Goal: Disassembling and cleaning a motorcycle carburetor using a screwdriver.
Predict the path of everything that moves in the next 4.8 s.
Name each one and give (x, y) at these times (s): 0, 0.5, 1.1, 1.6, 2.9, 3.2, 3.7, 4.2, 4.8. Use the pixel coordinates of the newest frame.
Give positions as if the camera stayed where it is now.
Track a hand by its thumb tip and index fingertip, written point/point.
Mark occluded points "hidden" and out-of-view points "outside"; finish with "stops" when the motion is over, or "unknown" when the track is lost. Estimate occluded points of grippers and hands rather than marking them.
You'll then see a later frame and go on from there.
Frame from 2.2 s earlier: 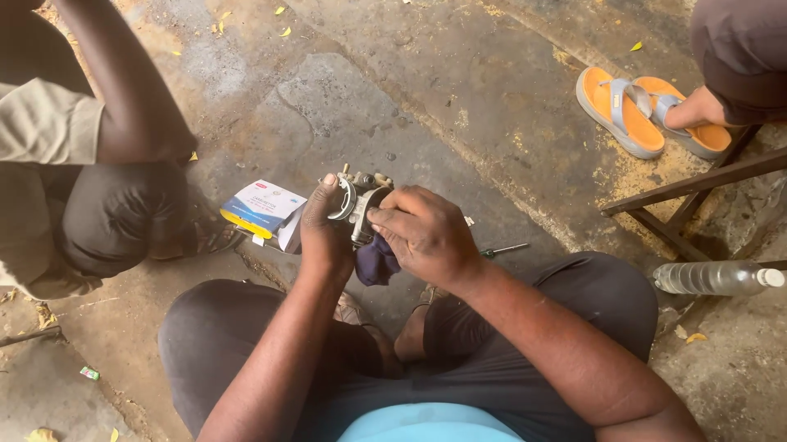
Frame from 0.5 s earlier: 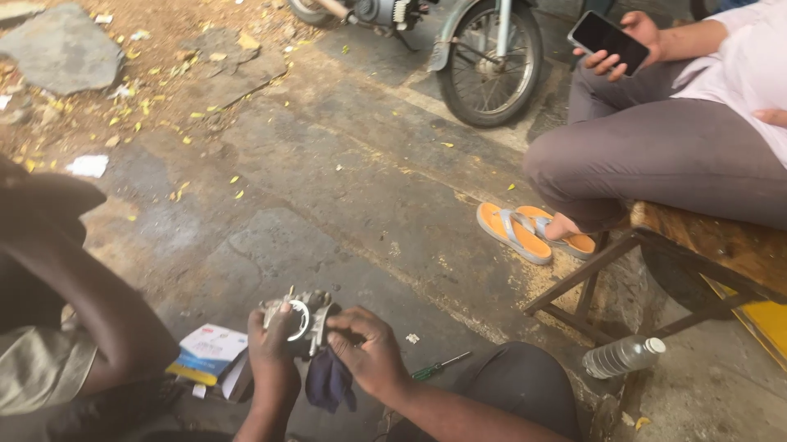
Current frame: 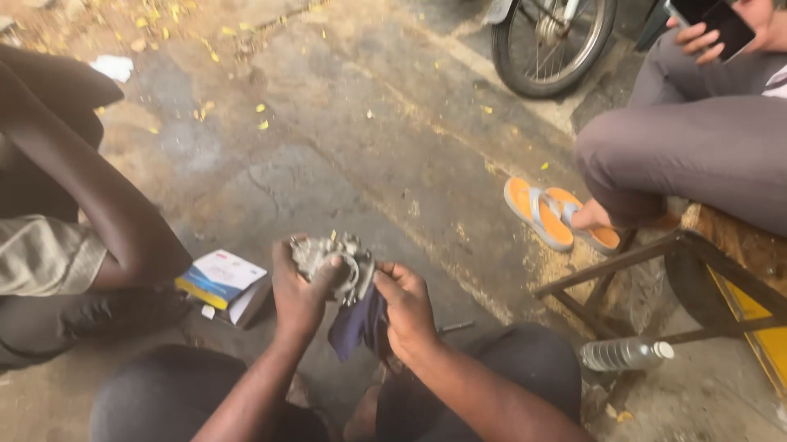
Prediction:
metal carburetor body: (337, 266) (321, 262) (320, 266) (324, 266) (329, 262) (309, 254) (313, 244) (281, 248) (291, 257)
dark blue cloth rag: (359, 322) (340, 320) (377, 312) (408, 281) (372, 259) (361, 243) (361, 248) (363, 260) (372, 257)
green-handled screwdriver: (453, 328) (453, 328) (453, 328) (453, 328) (453, 328) (453, 328) (401, 247) (425, 223) (424, 219)
left hand: (338, 255)/(305, 236) (307, 251)/(299, 239) (285, 238)/(310, 239) (287, 231)/(320, 235) (286, 221)/(320, 230) (272, 210)/(308, 218) (282, 202)/(317, 211) (253, 210)/(294, 217) (260, 217)/(304, 220)
right hand: (376, 269)/(369, 264) (351, 293)/(349, 283) (381, 265)/(373, 263) (442, 235)/(437, 232) (405, 253)/(411, 259) (437, 346)/(439, 345) (388, 273)/(390, 273) (368, 270)/(363, 253) (381, 263)/(384, 251)

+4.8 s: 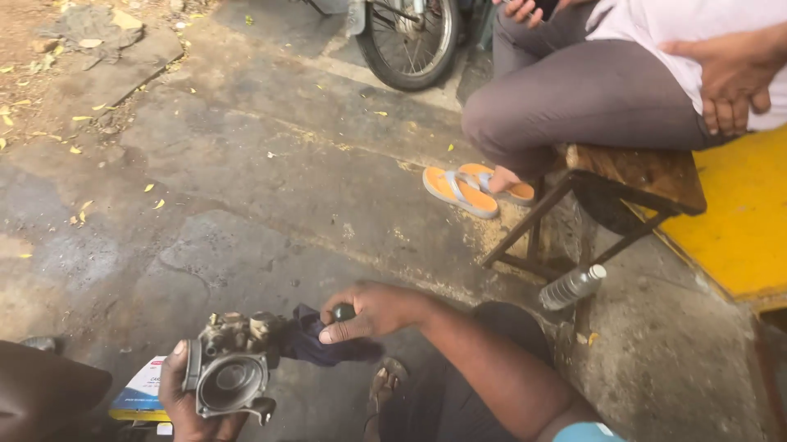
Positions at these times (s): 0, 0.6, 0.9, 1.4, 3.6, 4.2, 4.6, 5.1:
metal carburetor body: (232, 372) (250, 380) (257, 372) (261, 365) hidden (168, 386) (166, 387) (131, 354)
dark blue cloth rag: (317, 340) (333, 326) (323, 308) (364, 285) (169, 351) (182, 345) (197, 354) (188, 352)
green-handled screwdriver: (343, 314) (358, 315) (357, 311) (382, 304) (283, 343) (288, 352) (305, 345) (288, 382)
left hand: (181, 348)/(233, 325) (194, 358)/(245, 331) (202, 346)/(244, 324) (203, 350)/(247, 331) (157, 432)/(163, 409) (156, 358)/(157, 336) (144, 344)/(147, 346) (148, 348)/(134, 328)
right hand: (328, 344)/(328, 326) (352, 301)/(351, 298) (359, 294)/(352, 284) (394, 238)/(394, 231) (299, 363)/(273, 343) (302, 361)/(282, 347) (305, 357)/(288, 347) (304, 379)/(281, 372)

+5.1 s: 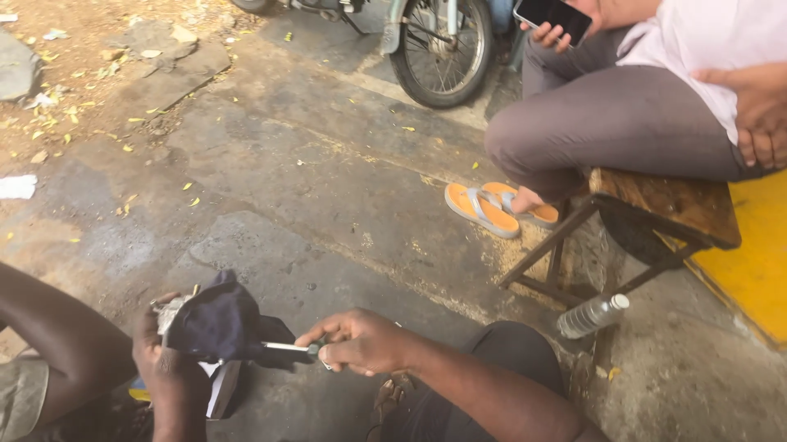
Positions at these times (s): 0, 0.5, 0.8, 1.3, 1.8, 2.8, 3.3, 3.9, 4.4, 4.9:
metal carburetor body: (172, 319) (174, 319) (171, 317) (207, 311) (227, 336) (210, 319) (196, 312) (227, 349) (228, 343) (202, 314)
dark blue cloth rag: (221, 323) (235, 323) (230, 320) (253, 315) (250, 305) (252, 307) (250, 314) (241, 312) (245, 309) (249, 305)
green-handled screwdriver: (305, 350) (305, 345) (305, 349) (326, 333) (319, 305) (314, 304) (320, 323) (305, 326) (312, 315) (321, 329)
left hand: (187, 315)/(176, 297) (173, 329)/(179, 305) (167, 321)/(173, 295) (201, 306)/(209, 294) (198, 302)/(210, 291) (202, 303)/(207, 298) (202, 307)/(191, 298) (202, 306)/(221, 298) (194, 302)/(205, 294) (200, 303)/(189, 295)
right hand: (324, 357)/(303, 349) (319, 345)/(293, 342) (316, 363)/(293, 348) (339, 340)/(318, 327) (339, 321)/(319, 303) (340, 316)/(317, 302) (333, 338)/(317, 323) (324, 335)/(310, 323) (330, 324)/(316, 312) (335, 336)/(322, 321)

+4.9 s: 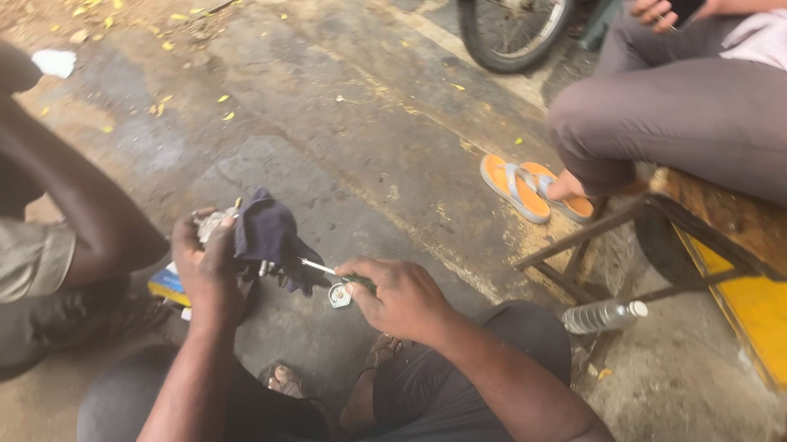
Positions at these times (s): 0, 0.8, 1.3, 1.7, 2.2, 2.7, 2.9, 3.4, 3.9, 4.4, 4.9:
metal carburetor body: (224, 233) (227, 228) (252, 266) (230, 227) (250, 260) (252, 255) (253, 256) (263, 258) (238, 264) (232, 274) (236, 274)
dark blue cloth rag: (271, 236) (273, 239) (272, 235) (274, 232) (271, 236) (270, 233) (271, 233) (288, 234) (253, 238) (253, 251) (260, 249)
green-handled screwdriver: (341, 275) (344, 283) (344, 252) (350, 279) (344, 281) (338, 268) (341, 270) (327, 252) (318, 268) (320, 278) (337, 282)
left hand: (225, 221)/(214, 211) (233, 223)/(221, 206) (214, 216)/(230, 208) (228, 218)/(222, 205) (222, 215)/(228, 215) (220, 211)/(225, 212) (224, 214)/(227, 213) (238, 214)/(256, 219) (210, 226)/(229, 216) (209, 228)/(226, 225) (227, 245)/(224, 235)
right hand: (352, 285)/(343, 268) (351, 295)/(342, 280) (355, 269)/(347, 248) (355, 290)/(346, 272) (349, 291)/(338, 273) (345, 277)/(336, 258) (348, 276)/(338, 260) (344, 264)/(330, 248) (337, 284)/(325, 270) (334, 292)/(321, 274) (349, 304)/(335, 285)

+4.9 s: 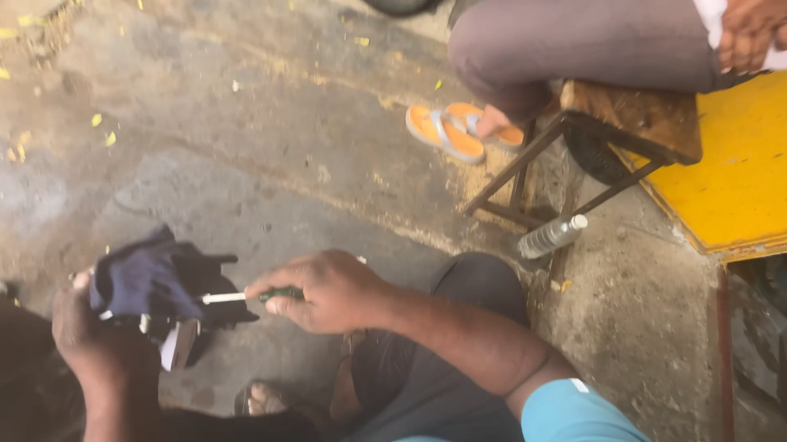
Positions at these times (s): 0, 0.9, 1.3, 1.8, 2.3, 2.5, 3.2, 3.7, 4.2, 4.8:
metal carburetor body: (138, 319) (122, 291) (137, 294) (168, 289) (139, 288) (156, 280) (212, 284) (204, 275) (222, 279) (235, 275)
dark blue cloth rag: (157, 281) (165, 268) (155, 265) (194, 255) (162, 259) (166, 247) (287, 232) (291, 255) (263, 285) (251, 310)
green-handled screwdriver: (252, 295) (248, 263) (249, 290) (231, 283) (253, 262) (272, 236) (317, 170) (315, 179) (278, 215) (270, 243)
left hand: (109, 293)/(103, 282) (85, 267)/(73, 266) (71, 267)/(80, 260) (117, 258)/(137, 257) (74, 264)/(106, 255) (78, 266)/(119, 248) (145, 264)/(195, 247) (134, 264)/(187, 245) (155, 264)/(204, 249) (179, 260)/(214, 249)
right hand: (274, 312)/(252, 298) (258, 277)/(239, 262) (263, 298)/(243, 286) (252, 290)/(232, 277) (271, 268)/(253, 249) (292, 251)/(279, 232) (302, 196)/(307, 186) (299, 206)/(302, 194) (267, 256)/(270, 247) (262, 287)/(263, 276)

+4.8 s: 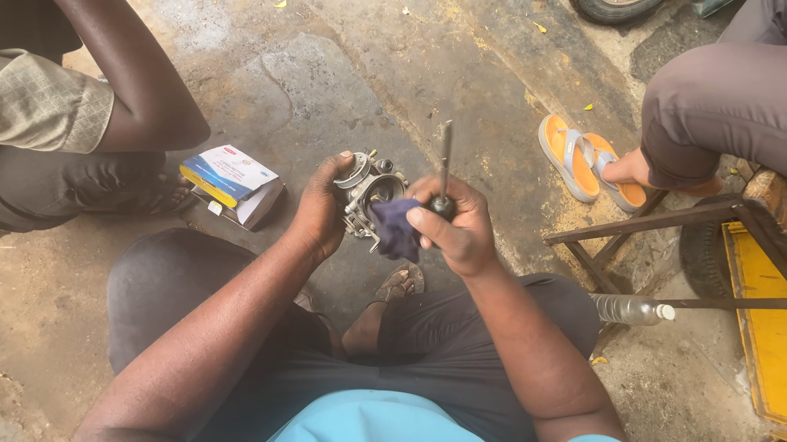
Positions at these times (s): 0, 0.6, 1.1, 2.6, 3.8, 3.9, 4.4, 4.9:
metal carburetor body: (371, 194) (362, 199) (362, 196) (328, 162) (334, 162) (328, 158) (322, 157) (328, 155)
dark blue cloth rag: (396, 227) (387, 210) (395, 228) (356, 197) (362, 205) (363, 201) (351, 195) (351, 199)
green-handled screwdriver: (444, 182) (377, 195) (380, 183) (403, 193) (396, 189) (393, 186) (383, 180) (397, 193)
left hand: (344, 156)/(365, 164) (344, 160)/(368, 170) (339, 160)/(361, 169) (295, 130)/(303, 130) (306, 128)/(317, 132) (302, 125)/(310, 131) (291, 123)/(309, 126) (296, 119)/(305, 119)
right hand: (415, 213)/(421, 205) (392, 206)/(393, 186) (386, 195)/(393, 181) (411, 208)/(407, 186) (401, 210)/(399, 184) (407, 210)/(403, 183) (404, 213)/(386, 182) (408, 211)/(391, 191)

